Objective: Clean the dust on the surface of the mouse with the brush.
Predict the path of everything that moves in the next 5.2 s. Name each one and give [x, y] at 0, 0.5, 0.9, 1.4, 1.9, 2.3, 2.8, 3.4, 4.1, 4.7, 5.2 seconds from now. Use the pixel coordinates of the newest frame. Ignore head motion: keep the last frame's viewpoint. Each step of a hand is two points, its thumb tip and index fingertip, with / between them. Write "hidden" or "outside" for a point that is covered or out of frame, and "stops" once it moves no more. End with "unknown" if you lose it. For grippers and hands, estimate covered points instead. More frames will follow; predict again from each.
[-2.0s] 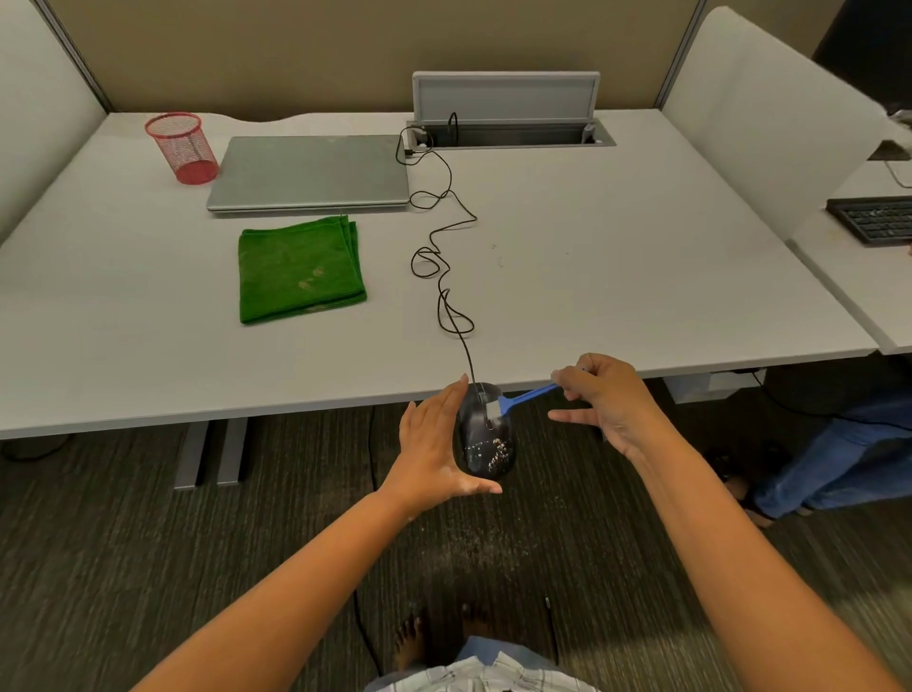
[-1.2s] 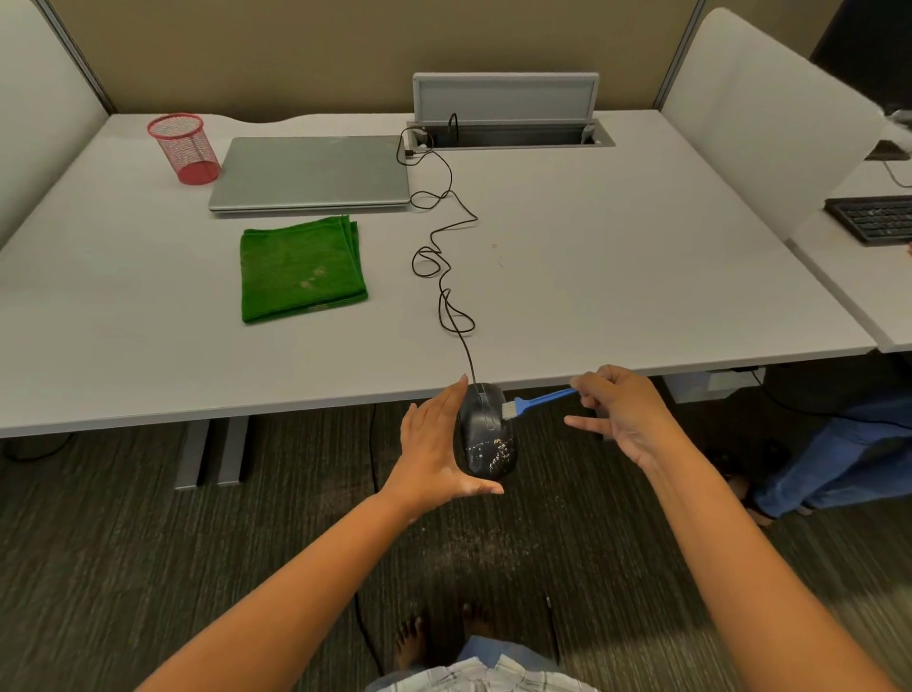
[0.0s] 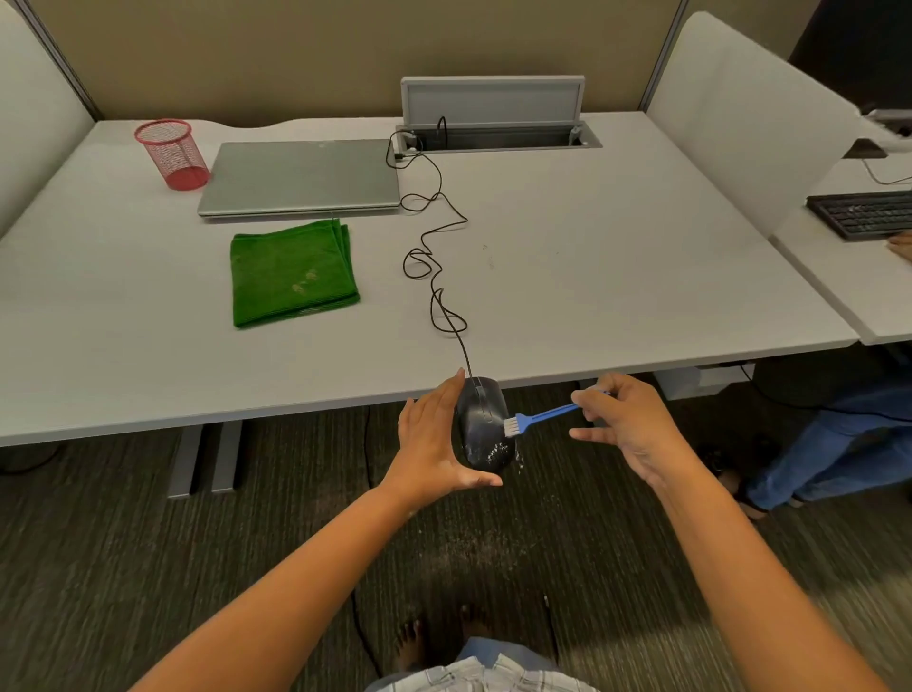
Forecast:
black wired mouse: [484, 424] [484, 423] [484, 425] [484, 420] [483, 419] [479, 418] [476, 415] [474, 417] [474, 417] [472, 415] [467, 410]
small blue brush: [547, 415] [551, 417] [509, 427] [545, 431] [511, 445] [559, 431] [547, 434] [503, 439] [517, 389] [509, 370] [509, 361]
left hand: [506, 483]/[462, 367] [509, 479]/[460, 364] [509, 479]/[460, 368] [511, 474]/[459, 363] [509, 472]/[456, 364] [505, 471]/[451, 362] [502, 470]/[449, 359] [501, 470]/[448, 364] [499, 472]/[447, 361] [498, 470]/[445, 361] [495, 466]/[440, 357]
right hand: [567, 395]/[588, 399] [575, 397]/[598, 406] [529, 408]/[550, 413] [568, 412]/[591, 419] [529, 428]/[548, 434] [580, 413]/[600, 421] [571, 415]/[592, 420] [520, 421]/[539, 424] [542, 367]/[564, 376] [531, 347]/[547, 356] [529, 336]/[540, 344]

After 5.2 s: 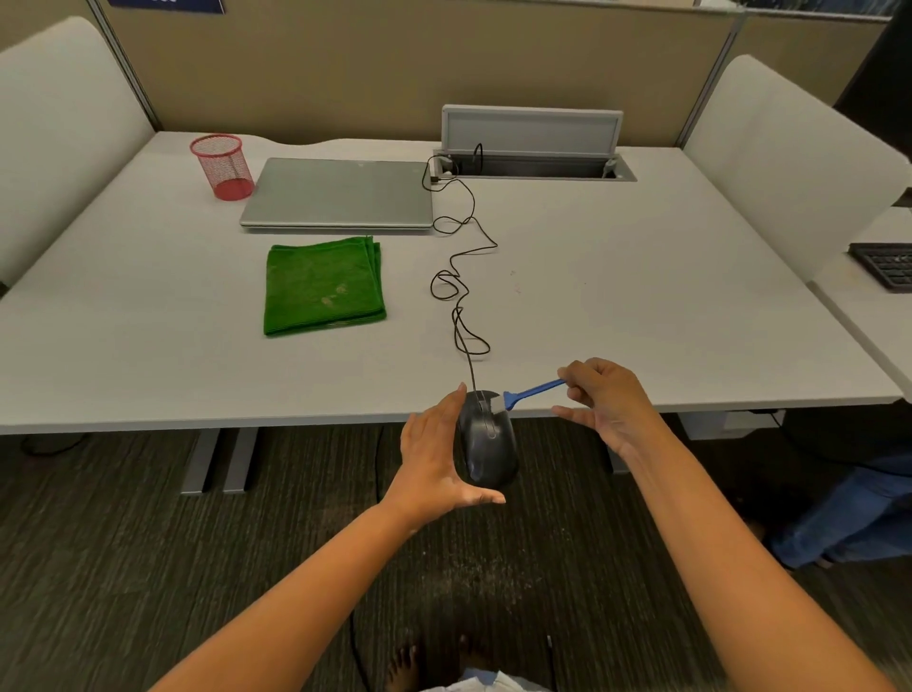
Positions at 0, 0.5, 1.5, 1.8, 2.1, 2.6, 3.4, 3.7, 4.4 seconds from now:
small blue brush: [532, 392] [525, 394] [535, 379] [523, 390] [525, 394] [522, 409] [523, 380] stops
right hand: [554, 368]/[565, 378] [546, 369]/[561, 379] [554, 357]/[570, 366] [539, 368]/[560, 377] [541, 372]/[563, 379] [539, 385]/[562, 392] [538, 356]/[556, 365] [537, 355]/[554, 362] [543, 353]/[564, 359]

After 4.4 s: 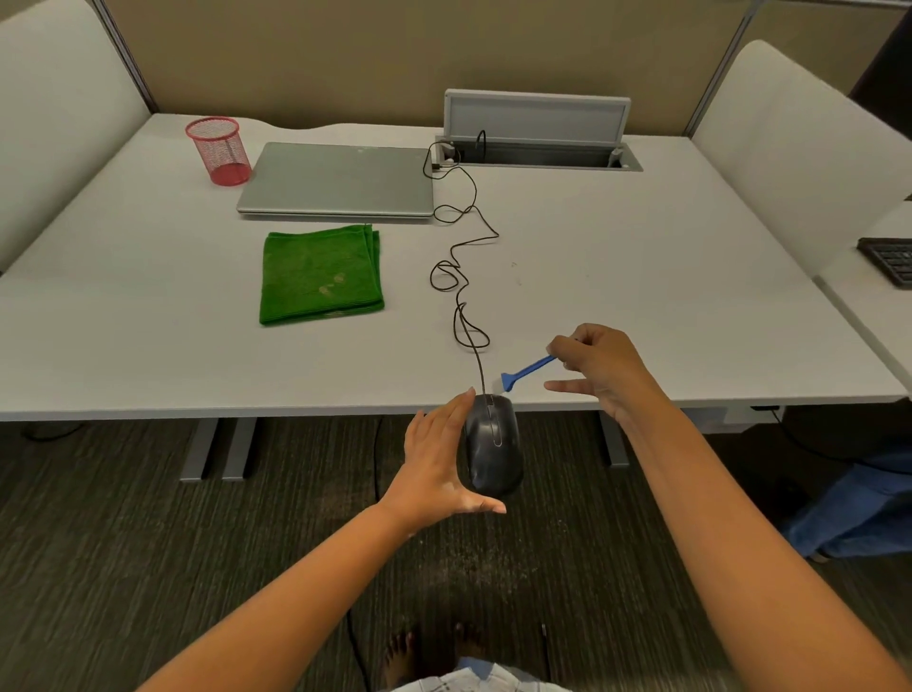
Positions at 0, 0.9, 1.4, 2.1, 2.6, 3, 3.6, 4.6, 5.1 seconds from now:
black wired mouse: [492, 447] [495, 446] [495, 449] [494, 450] [491, 439] [491, 438] [492, 440] [484, 448] [480, 430]
small blue brush: [527, 370] [538, 419] [540, 425] [541, 422] [510, 450] [506, 441] [511, 389] [542, 393] [540, 388]
left hand: [512, 506]/[473, 387] [517, 505]/[474, 385] [516, 509]/[475, 387] [515, 511]/[477, 390] [514, 496]/[469, 378] [512, 496]/[469, 379] [513, 500]/[473, 379] [505, 509]/[467, 388] [503, 489]/[458, 372]
right hand: [542, 347]/[563, 354] [546, 394]/[575, 393] [550, 392]/[579, 392] [552, 393]/[580, 391] [519, 427]/[540, 418] [514, 419]/[533, 412] [519, 371]/[539, 374] [549, 365]/[571, 370] [558, 365]/[582, 373]

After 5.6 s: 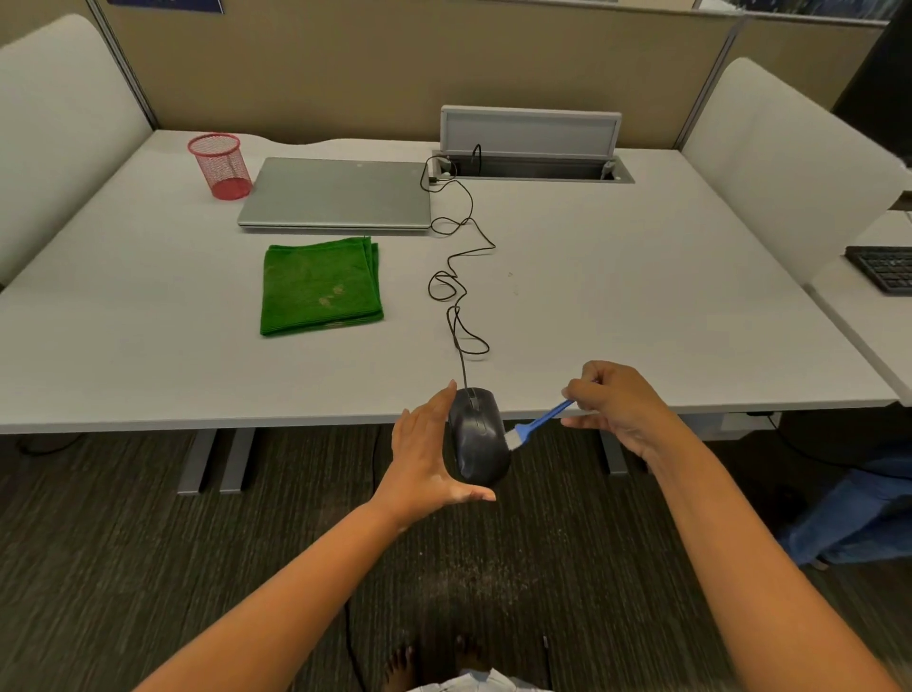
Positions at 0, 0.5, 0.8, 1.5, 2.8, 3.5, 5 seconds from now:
black wired mouse: [477, 437] [488, 458] [490, 461] [486, 447] [483, 451] [486, 449] [494, 462]
small blue brush: [543, 419] [524, 400] [523, 397] [525, 414] [524, 428] [549, 416] [539, 384]
left hand: [501, 496]/[454, 379] [508, 518]/[472, 400] [508, 525]/[475, 402] [508, 508]/[472, 390] [507, 509]/[463, 392] [509, 510]/[465, 390] [515, 525]/[476, 403]
right hand: [556, 390]/[588, 393] [536, 378]/[560, 381] [535, 373]/[557, 376] [534, 386]/[562, 386] [531, 400]/[557, 396] [558, 389]/[587, 391] [548, 362]/[568, 366]

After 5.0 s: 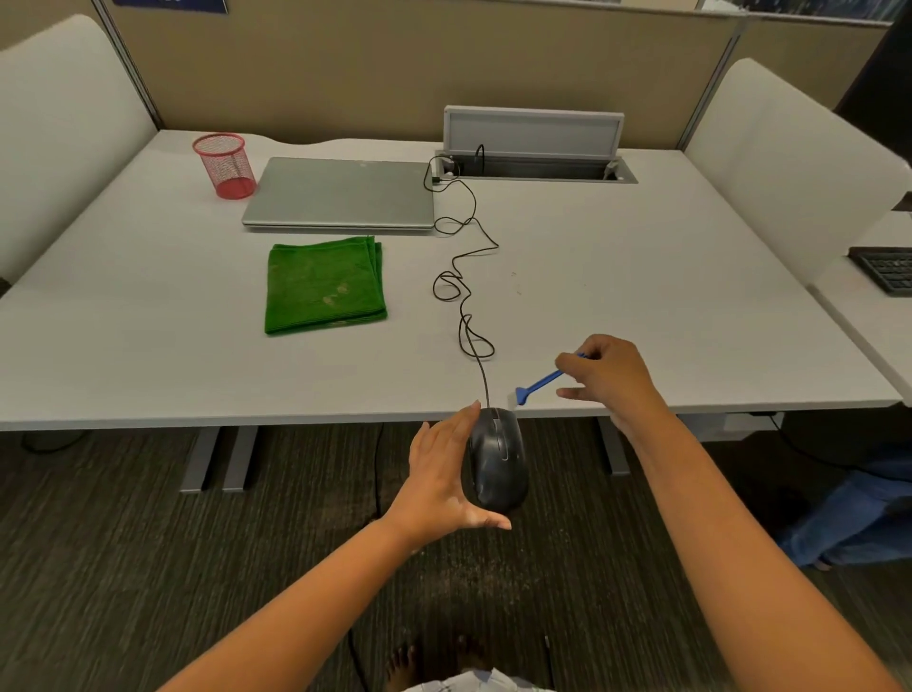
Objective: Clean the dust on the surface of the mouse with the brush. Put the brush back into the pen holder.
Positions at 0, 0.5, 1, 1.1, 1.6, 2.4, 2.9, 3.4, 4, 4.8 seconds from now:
black wired mouse: [497, 459] [498, 463] [501, 459] [499, 457] [495, 450] [488, 442] [480, 433] [475, 356] [459, 291] [462, 291]
small blue brush: [543, 382] [536, 397] [538, 385] [536, 392] [529, 389] [546, 417] [559, 423] [585, 397] [563, 331] [549, 281]
left hand: [518, 523]/[480, 401] [519, 528]/[485, 403] [521, 525]/[486, 398] [521, 520]/[484, 396] [516, 514]/[475, 389] [512, 505]/[469, 383] [503, 492]/[462, 373] [503, 401]/[445, 307] [477, 323]/[437, 250] [472, 317]/[448, 254]
right hand: [551, 360]/[571, 365] [547, 371]/[569, 376] [552, 361]/[574, 366] [548, 367]/[572, 374] [551, 371]/[575, 383] [570, 395]/[596, 404] [580, 395]/[604, 406] [607, 379]/[627, 390] [584, 322]/[600, 328] [571, 282]/[573, 290]

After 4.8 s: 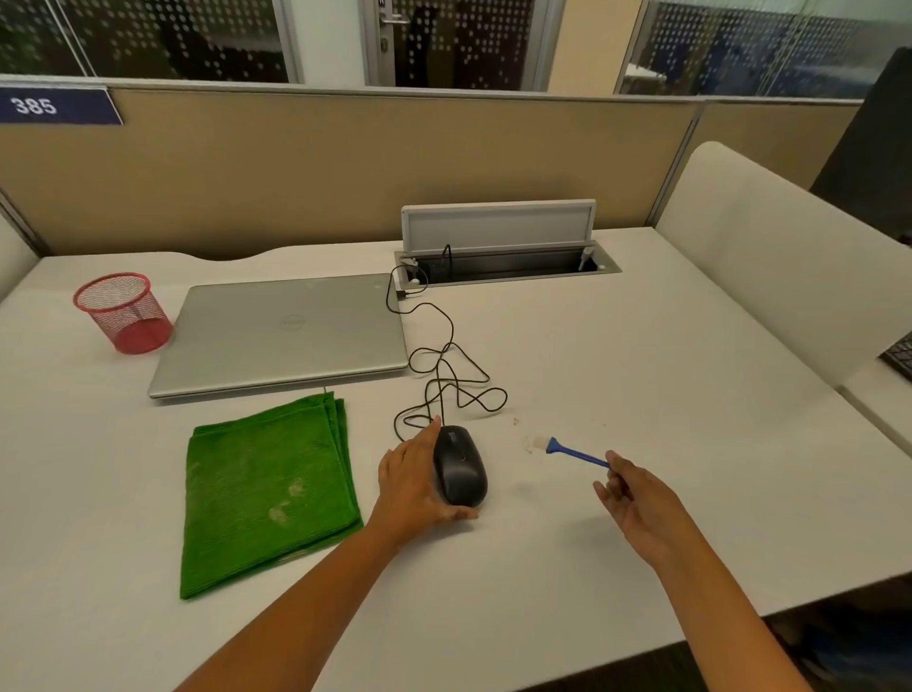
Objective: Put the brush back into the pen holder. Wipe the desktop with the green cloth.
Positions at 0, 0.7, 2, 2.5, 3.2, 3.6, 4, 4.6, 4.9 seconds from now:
small blue brush: [576, 454] [527, 411] [190, 300] [130, 282] [117, 299] stops
folded green cloth: [268, 489] [268, 489] [268, 489] [268, 489] [268, 489] [268, 489] [280, 486] [357, 445] [496, 416]
left hand: [481, 512]/[436, 418] [396, 476]/[366, 406] [130, 467]/[89, 437] [131, 470]/[97, 436] [138, 471]/[107, 440] [144, 465]/[113, 452] [228, 473]/[203, 484] [299, 438]/[270, 419] [451, 417]/[432, 377]
right hand: [604, 453]/[610, 465] [548, 412]/[550, 421] [191, 291]/[200, 300] [120, 269]/[128, 282] [243, 359]/[263, 357] [316, 422]/[340, 410] [314, 449]/[342, 450] [391, 400]/[405, 395] [523, 374]/[535, 369]

